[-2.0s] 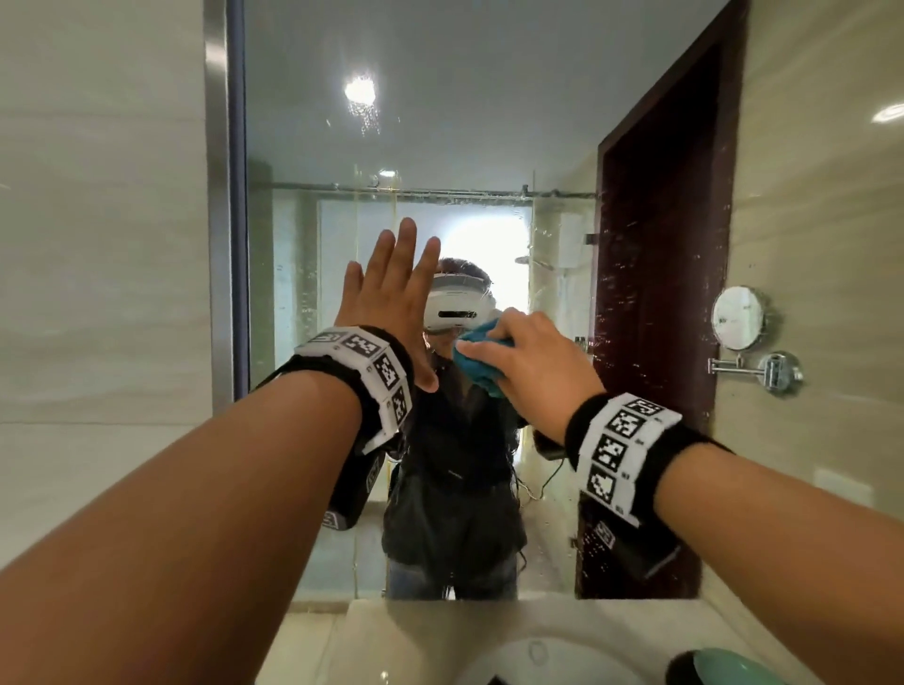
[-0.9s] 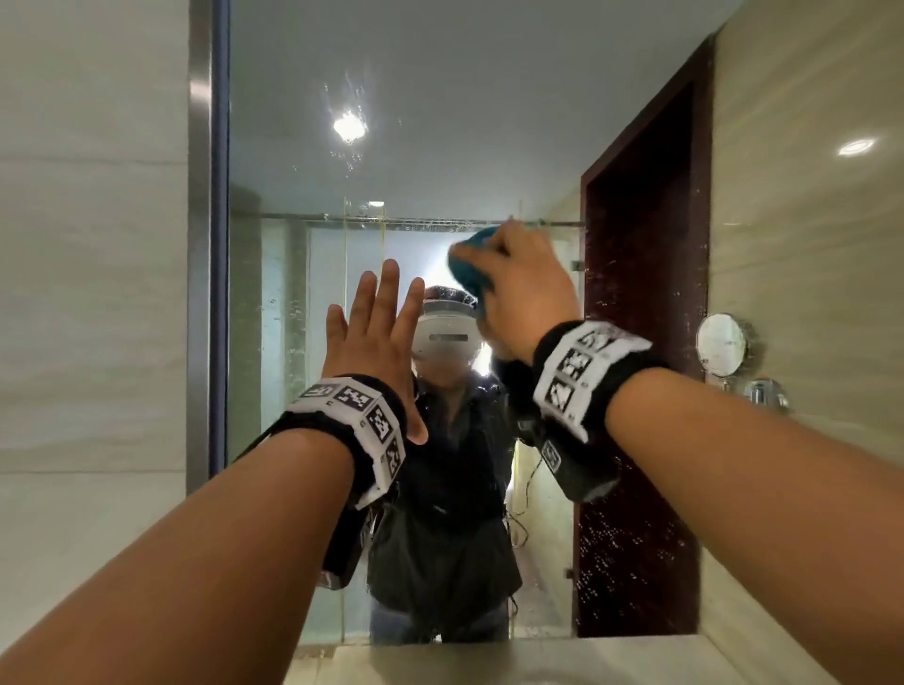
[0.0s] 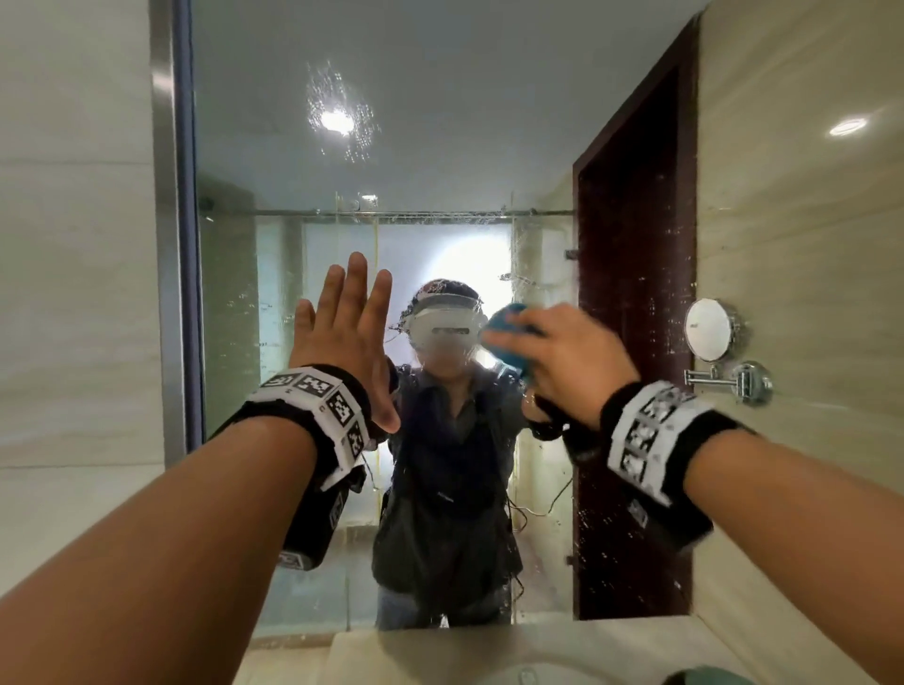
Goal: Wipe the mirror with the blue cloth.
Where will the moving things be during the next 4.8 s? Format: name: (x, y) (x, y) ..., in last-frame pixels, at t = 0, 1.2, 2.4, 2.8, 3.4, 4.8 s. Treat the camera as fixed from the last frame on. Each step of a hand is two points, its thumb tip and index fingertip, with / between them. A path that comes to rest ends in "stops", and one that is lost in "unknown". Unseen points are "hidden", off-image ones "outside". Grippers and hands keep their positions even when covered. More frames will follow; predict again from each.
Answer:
blue cloth: (510, 336) (526, 499) (517, 403) (522, 482) (520, 624) (526, 648)
left hand: (401, 425)/(382, 271) (458, 519)/(427, 369) (461, 523)/(426, 372) (468, 531)/(431, 384) (462, 630)/(448, 494) (461, 628)/(453, 496)
right hand: (532, 375)/(489, 336) (554, 544)/(516, 516) (528, 434)/(507, 387) (537, 525)/(511, 477) (523, 656)/(496, 646) (557, 684)/(514, 651)

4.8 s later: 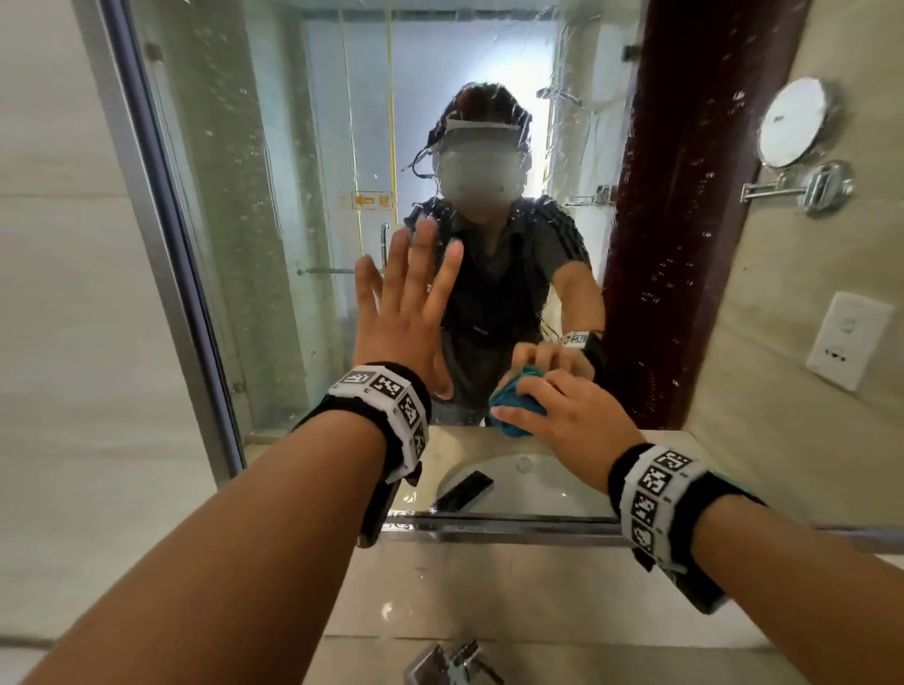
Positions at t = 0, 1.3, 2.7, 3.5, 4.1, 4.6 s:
blue cloth: (518, 403) (540, 445) (462, 432) (340, 319) (319, 234) outside
left hand: (456, 380)/(450, 243) (438, 471)/(434, 342) (429, 430)/(415, 351) (327, 279)/(318, 241) (316, 247)/(310, 189) outside
right hand: (544, 433)/(506, 403) (550, 473)/(529, 443) (461, 424)/(459, 399) (361, 289)/(352, 270) (315, 240)/(319, 184) outside

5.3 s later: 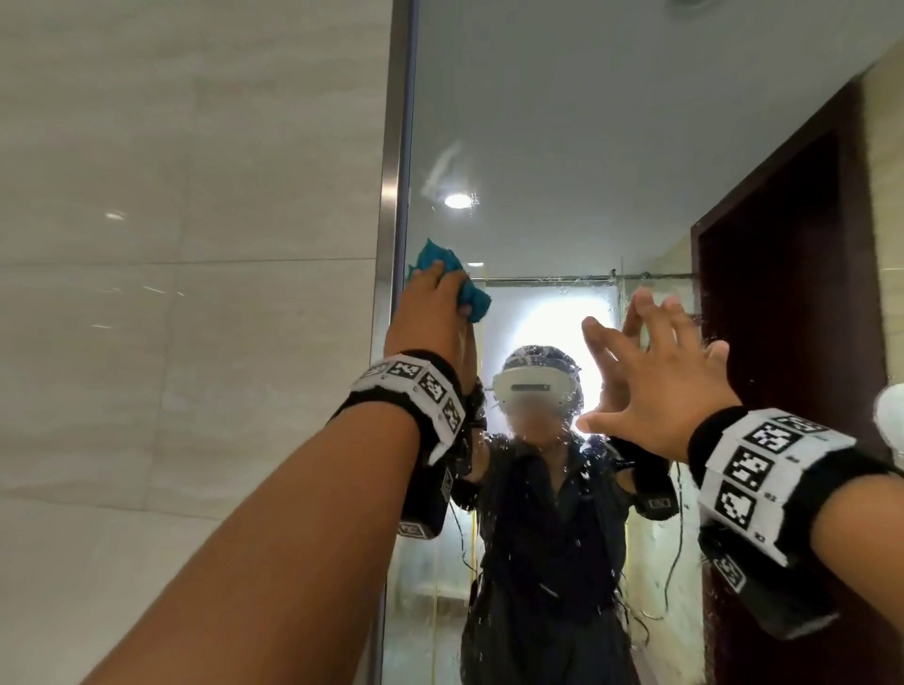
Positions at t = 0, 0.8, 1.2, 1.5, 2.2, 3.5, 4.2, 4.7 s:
blue cloth: (448, 280) (550, 310) (438, 221) (549, 279) (534, 430) (487, 497) (445, 506) (492, 628)
left hand: (462, 300)/(462, 262) (535, 340)/(566, 296) (447, 243)/(442, 213) (549, 310)/(572, 261) (529, 478)/(558, 411) (469, 537)/(506, 484) (444, 567)/(469, 489) outside/(518, 625)
right hand: (577, 417)/(594, 311) (573, 419)/(590, 311) (574, 424)/(589, 312) (574, 421)/(592, 310) (615, 548)/(648, 406) (550, 566)/(556, 427) (543, 576)/(555, 439) outside/(554, 559)

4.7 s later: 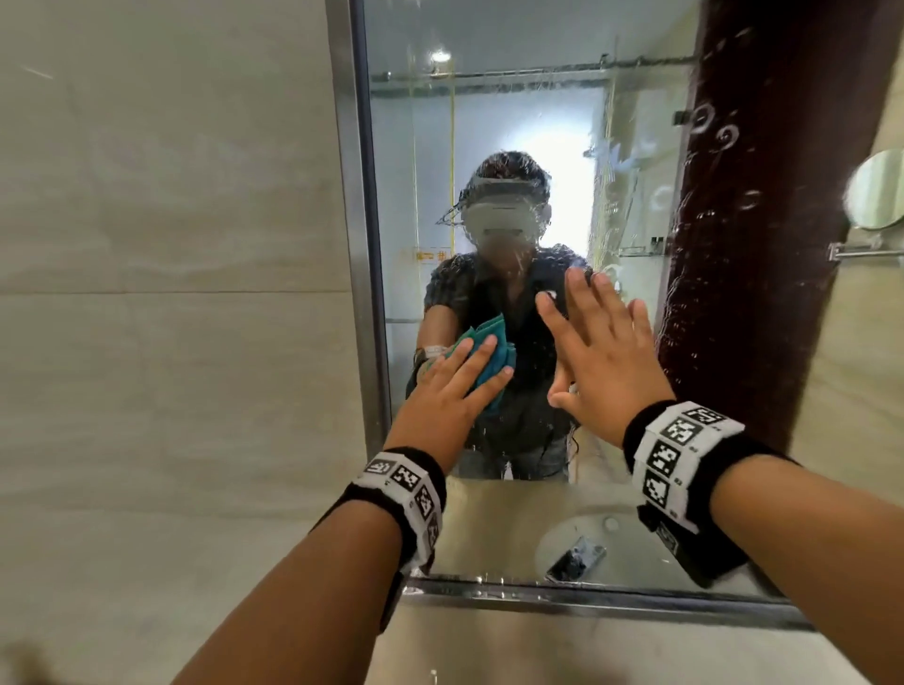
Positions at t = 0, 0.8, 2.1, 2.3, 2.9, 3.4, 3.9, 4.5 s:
blue cloth: (486, 359) (492, 408) (530, 449) (524, 455) (487, 495) (477, 491) (432, 455) (470, 567)
left hand: (465, 406)/(509, 353) (457, 460)/(514, 417) (502, 510)/(552, 469) (491, 505)/(546, 473) (467, 536)/(516, 506) (462, 551)/(497, 508) (407, 528)/(446, 466) (464, 612)/(502, 575)
right hand: (549, 396)/(544, 292) (550, 398)/(545, 293) (562, 477)/(561, 374) (565, 477)/(561, 375) (553, 518)/(557, 426) (558, 533)/(560, 440) stops

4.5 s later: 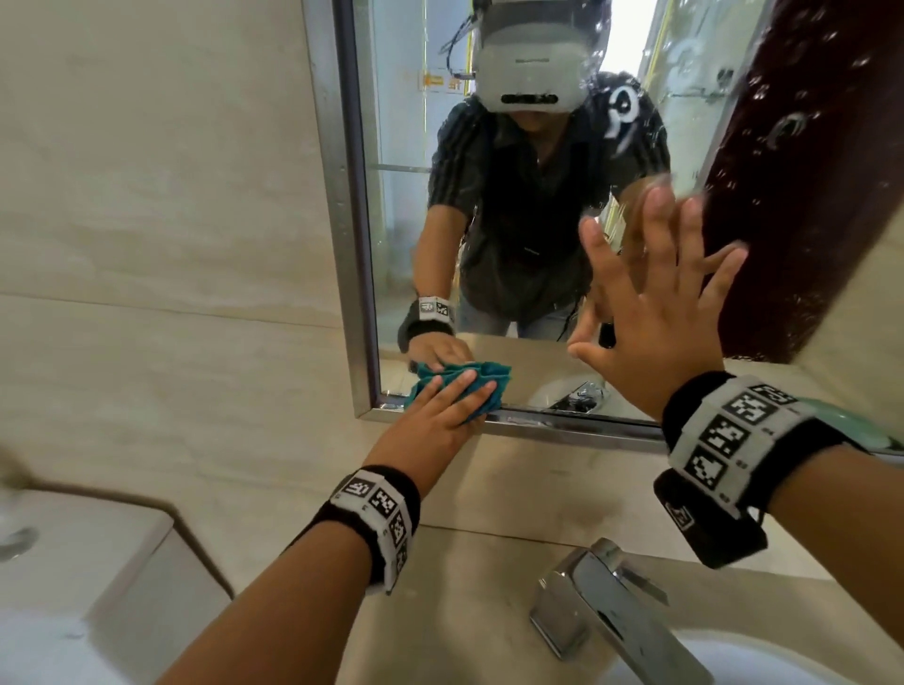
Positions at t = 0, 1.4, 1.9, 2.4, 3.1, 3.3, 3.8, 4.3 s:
blue cloth: (462, 387) (428, 245) (507, 216) (548, 360) (636, 297) (765, 250) outside outside
left hand: (451, 430)/(499, 398) (402, 310)/(452, 222) (488, 289)/(550, 201) (526, 403)/(589, 384) (614, 346)/(701, 280) (774, 225)/(793, 147) outside outside
right hand: (574, 349)/(597, 225) (631, 340)/(626, 251) (660, 312)/(700, 189) (689, 294)/(738, 166) (766, 352)/(766, 222) (795, 331)/(812, 173) outside outside

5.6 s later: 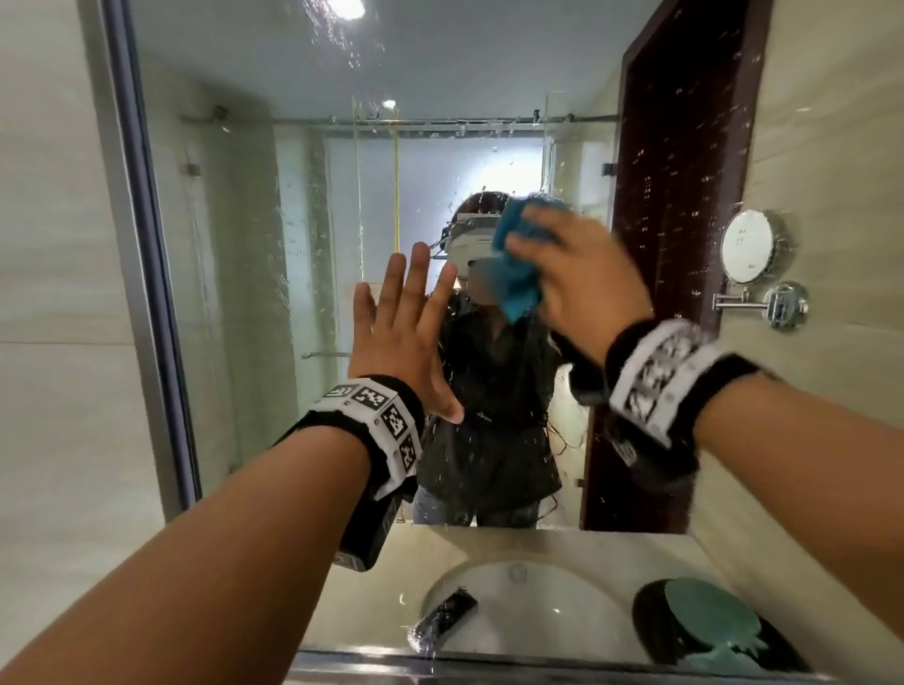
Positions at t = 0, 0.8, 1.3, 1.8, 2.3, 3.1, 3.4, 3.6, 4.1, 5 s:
blue cloth: (521, 257) (572, 272) (498, 455) (462, 536) (502, 460) (581, 326) (597, 354) (616, 277) (591, 298) (660, 163)
left hand: (466, 414)/(446, 262) (468, 414)/(440, 262) (416, 522)/(406, 381) (424, 503)/(405, 381) (418, 510)/(405, 381) (515, 392)/(487, 248) (558, 334)/(543, 167) (562, 341)/(544, 170) (564, 340)/(545, 170) (620, 254)/(600, 77)
right hand: (529, 256)/(508, 231) (585, 286)/(559, 260) (510, 487)/(482, 478) (472, 568)/(449, 558) (513, 481)/(489, 457) (599, 348)/(571, 320) (574, 387)/(566, 356) (624, 272)/(609, 233) (586, 301)/(567, 262) (681, 129)/(657, 106)

